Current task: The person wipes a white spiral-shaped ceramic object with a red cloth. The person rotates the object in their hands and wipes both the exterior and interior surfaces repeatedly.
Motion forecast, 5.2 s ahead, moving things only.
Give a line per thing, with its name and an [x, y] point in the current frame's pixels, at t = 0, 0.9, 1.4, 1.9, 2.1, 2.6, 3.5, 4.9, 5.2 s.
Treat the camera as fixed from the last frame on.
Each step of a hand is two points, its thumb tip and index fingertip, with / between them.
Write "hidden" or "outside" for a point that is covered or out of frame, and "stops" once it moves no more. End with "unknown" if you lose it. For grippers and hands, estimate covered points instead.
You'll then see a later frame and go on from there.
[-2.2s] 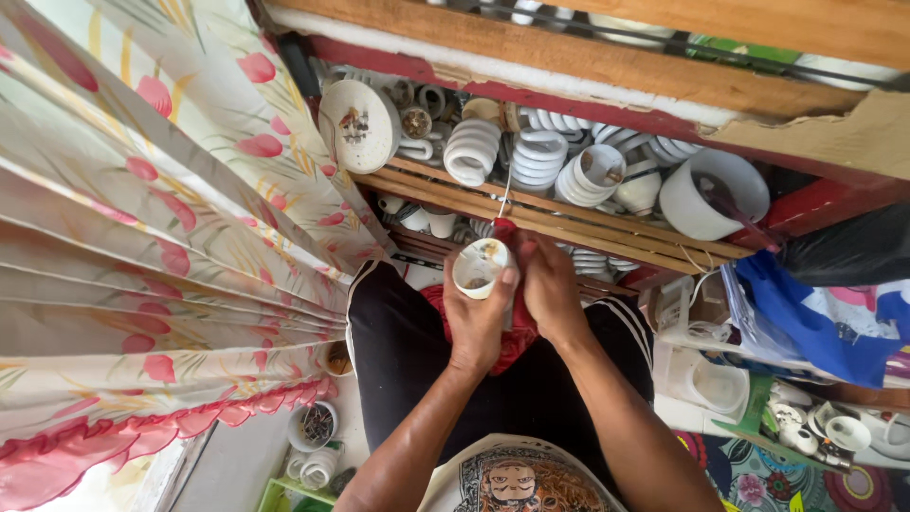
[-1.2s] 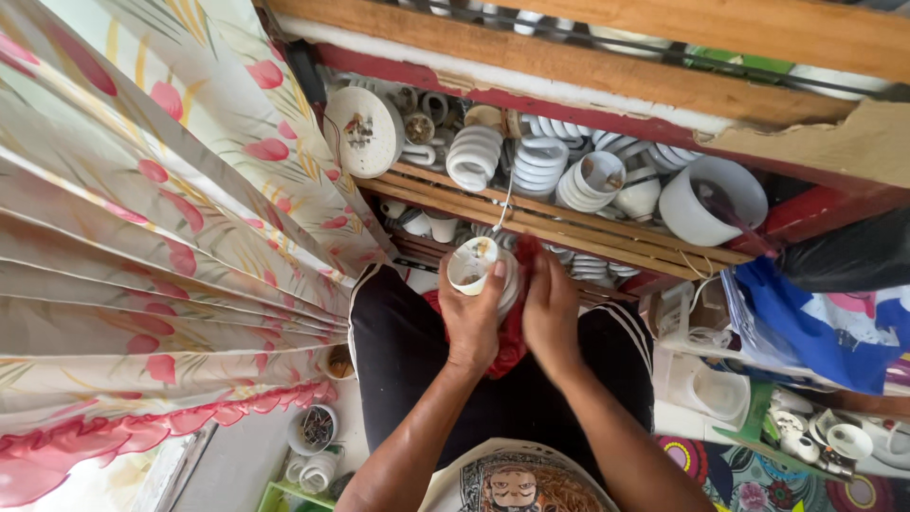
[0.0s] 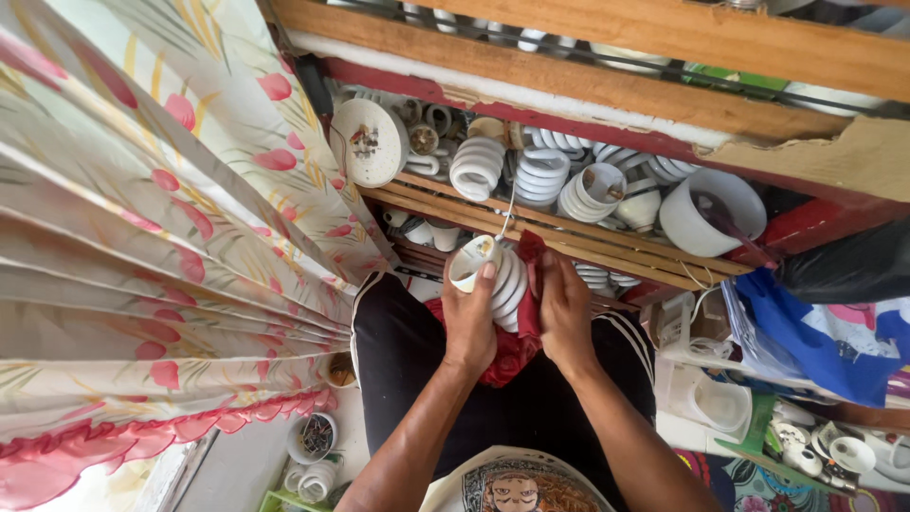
white spiral light bulb: [492, 277] [494, 282] [475, 270] [485, 285] [467, 274] [480, 278] [489, 273] [486, 280] [491, 280]
red cloth: [529, 292] [525, 294] [502, 279] [510, 274] [498, 287] [511, 295] [525, 287] [518, 294] [516, 262]
left hand: [499, 259]/[479, 246] [523, 272]/[484, 254] [503, 261]/[477, 249] [518, 278]/[485, 259] [492, 263]/[466, 257] [504, 265]/[476, 257] [509, 258]/[480, 248] stops
right hand: [549, 255]/[525, 266] [523, 253]/[503, 237] [500, 296]/[500, 264] [522, 259]/[509, 251] [514, 294]/[501, 262] [529, 273]/[517, 254] [543, 260]/[524, 244] [524, 257]/[506, 248] [518, 283]/[512, 253]

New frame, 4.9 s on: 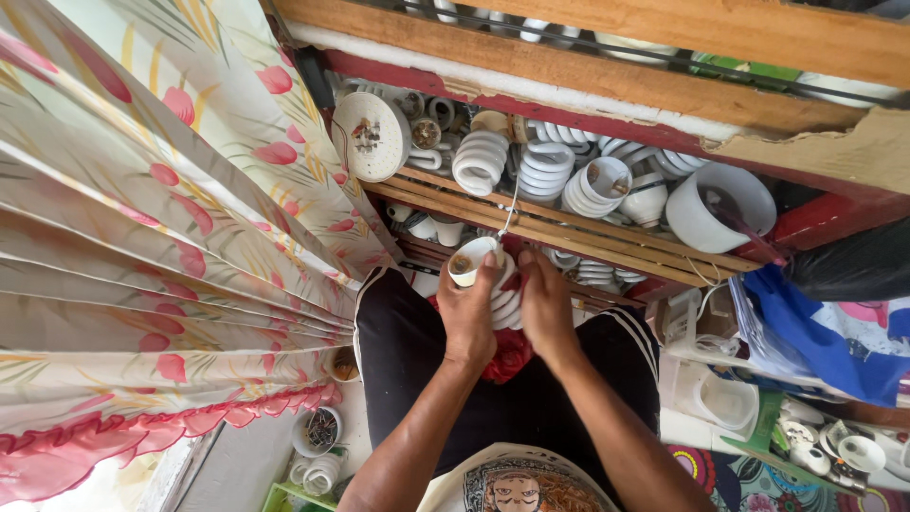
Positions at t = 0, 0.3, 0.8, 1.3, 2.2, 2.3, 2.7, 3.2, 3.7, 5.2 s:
white spiral light bulb: [486, 277] [492, 278] [466, 262] [477, 275] [492, 274] [487, 274] [481, 273] [481, 267] [470, 263] [485, 278]
red cloth: [519, 292] [516, 259] [489, 266] [505, 262] [526, 270] [523, 269] [519, 272] [518, 271] [504, 278] [517, 286]
left hand: [501, 250]/[480, 251] [507, 253]/[487, 249] [493, 253]/[475, 250] [496, 261]/[479, 261] [490, 254]/[469, 243] [501, 256]/[466, 251] [495, 252]/[467, 246] [495, 247]/[470, 241] [500, 260]/[468, 248] [522, 281]/[480, 251]
right hand: [525, 255]/[508, 245] [519, 281]/[513, 250] [491, 283]/[489, 251] [511, 267]/[506, 253] [542, 253]/[521, 245] [535, 250]/[518, 236] [530, 267]/[520, 268] [524, 268]/[520, 249] [518, 285]/[511, 250] [525, 277]/[515, 261]

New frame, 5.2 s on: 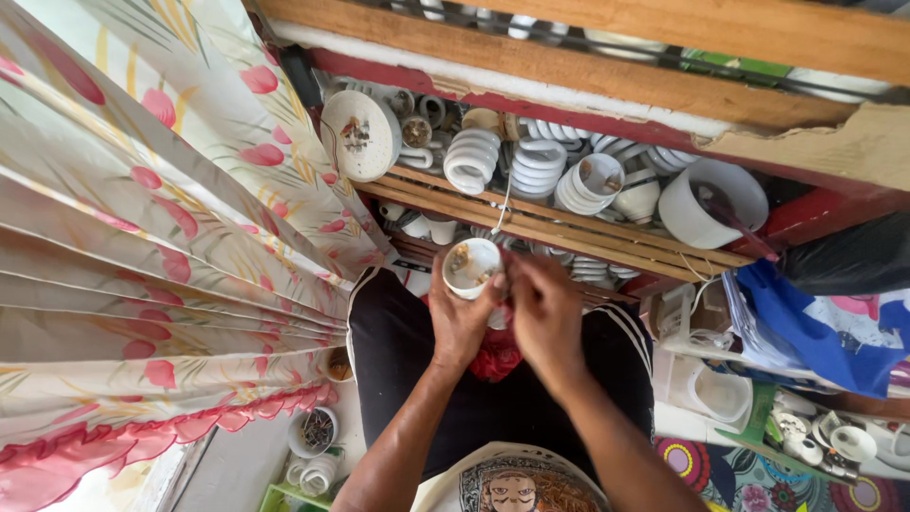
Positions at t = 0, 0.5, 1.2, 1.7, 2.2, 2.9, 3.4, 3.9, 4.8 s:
white spiral light bulb: [476, 276] [506, 293] [484, 297] [468, 283] [464, 269] [473, 267] [470, 266] [503, 288] [472, 267]
red cloth: [508, 284] [525, 230] [534, 255] [518, 295] [515, 284] [513, 258] [514, 271] [527, 253] [509, 260]
left hand: [513, 279]/[471, 249] [521, 288]/[501, 250] [493, 292]/[485, 254] [460, 269]/[460, 241] [490, 267]/[459, 245] [507, 268]/[467, 248] [504, 267]/[462, 250] [534, 291]/[494, 260] [492, 255]/[477, 247]
right hand: [516, 275]/[505, 259] [515, 239]/[521, 225] [562, 234]/[561, 225] [520, 285]/[525, 289] [496, 301]/[521, 287] [520, 261]/[531, 244] [504, 271]/[509, 266] [527, 243]/[519, 251] [503, 274]/[508, 270]

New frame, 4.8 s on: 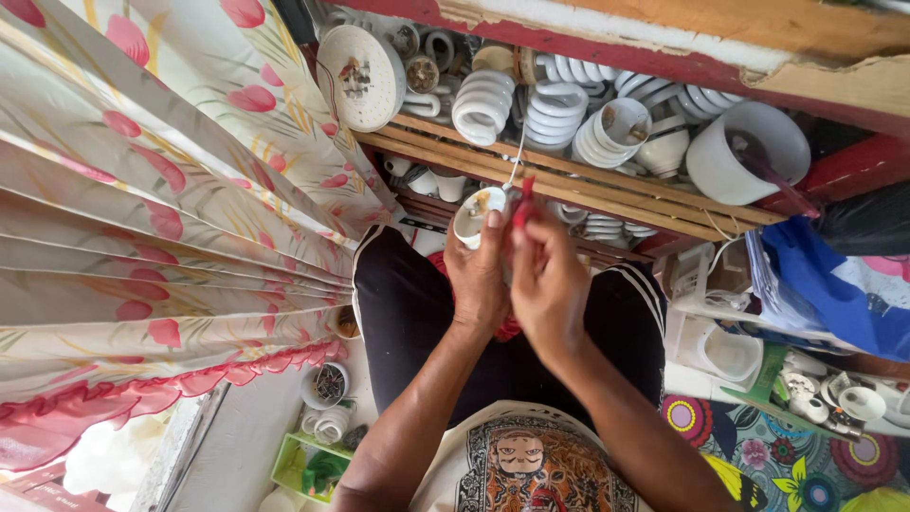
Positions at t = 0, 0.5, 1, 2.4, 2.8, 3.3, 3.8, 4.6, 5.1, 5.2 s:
white spiral light bulb: [483, 223] [500, 243] [501, 241] [530, 280] [535, 284] [529, 270] [531, 288] [516, 277] stops
red cloth: [523, 216] [536, 218] [536, 224] [569, 242] [593, 266] [578, 279] [580, 269] [560, 243] [550, 236] [577, 238]
left hand: [504, 211]/[489, 202] [516, 235]/[496, 214] [514, 232]/[492, 204] [527, 270]/[530, 222] [549, 290]/[539, 231] [556, 271]/[529, 224] [539, 289]/[537, 237] [511, 255]/[513, 225] [496, 237]/[513, 229] [487, 224]/[522, 219]
right hand: [517, 231]/[522, 227] [544, 233]/[543, 230] [531, 246]/[530, 238] [580, 249]/[570, 246] [589, 285]/[591, 276] [561, 285]/[562, 300] [587, 287]/[584, 278] [568, 257]/[559, 253] [563, 234]/[551, 235] [602, 221]/[592, 244]

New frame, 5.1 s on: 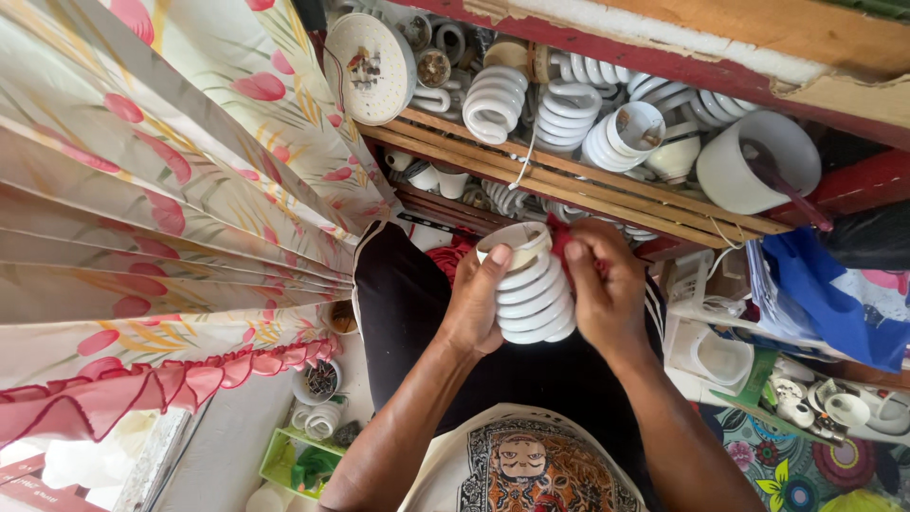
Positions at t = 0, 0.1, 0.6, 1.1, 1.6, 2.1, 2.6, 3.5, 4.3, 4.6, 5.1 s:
white spiral light bulb: [526, 283] [526, 277] [511, 250] [492, 243] [526, 278] [490, 244] [496, 243] [513, 238] [479, 222] [500, 238] [500, 239]
red cloth: [563, 242] [589, 244] [544, 214] [581, 239] [590, 249] [531, 292] [541, 277] [540, 289] [533, 218] [535, 293] [540, 296]
left hand: [509, 241]/[525, 232] [503, 227]/[536, 223] [505, 223]/[496, 202] [469, 209]/[467, 199] [524, 253]/[534, 216] [469, 220]/[482, 180] [487, 225]/[484, 187] [538, 240]/[500, 204] [500, 216]/[473, 199] [507, 224]/[487, 201] [494, 219]/[474, 197]
right hand: [577, 241]/[563, 240] [615, 228]/[604, 251] [558, 215]/[538, 204] [632, 213]/[613, 221] [628, 195]/[615, 196] [612, 301]/[557, 270] [526, 278]/[564, 209] [569, 214]/[538, 219] [505, 277]/[506, 249] [548, 223]/[543, 196] [546, 208]/[526, 195]

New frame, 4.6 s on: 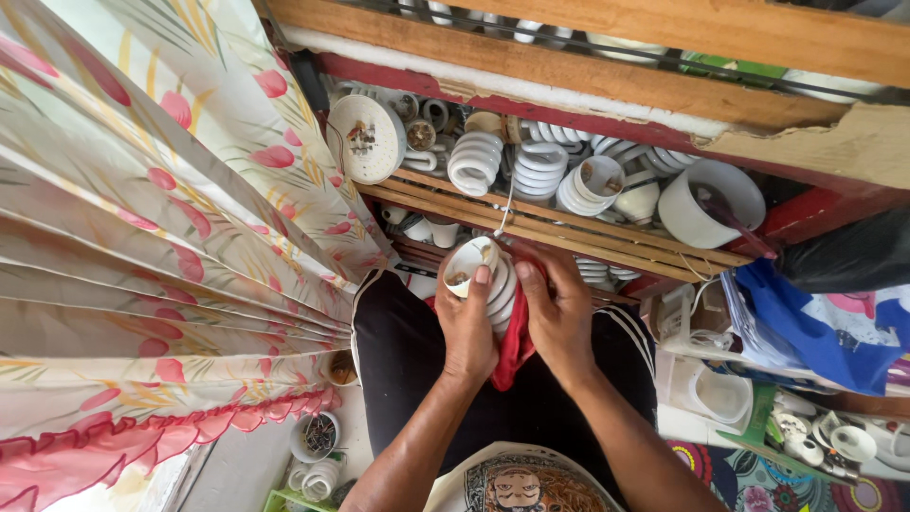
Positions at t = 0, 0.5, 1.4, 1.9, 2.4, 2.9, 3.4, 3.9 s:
white spiral light bulb: [482, 277] [483, 279] [489, 286] [475, 276] [469, 260] [453, 256] [462, 258] [475, 266]
red cloth: [515, 324] [519, 327] [519, 325] [508, 325] [497, 314] [509, 321] [506, 255] [506, 291]
left hand: [487, 265]/[469, 246] [475, 261]/[458, 243] [495, 274]/[466, 249] [470, 256]/[450, 246] [422, 229]/[443, 242] [413, 230]/[413, 225] [447, 239]/[444, 225] [490, 261]/[473, 240]
right hand: [521, 262]/[515, 239] [517, 248]/[501, 239] [523, 262]/[506, 248] [532, 258]/[519, 239] [519, 279]/[520, 251] [541, 289]/[528, 279] [494, 295]/[487, 264] [506, 294]/[500, 259]

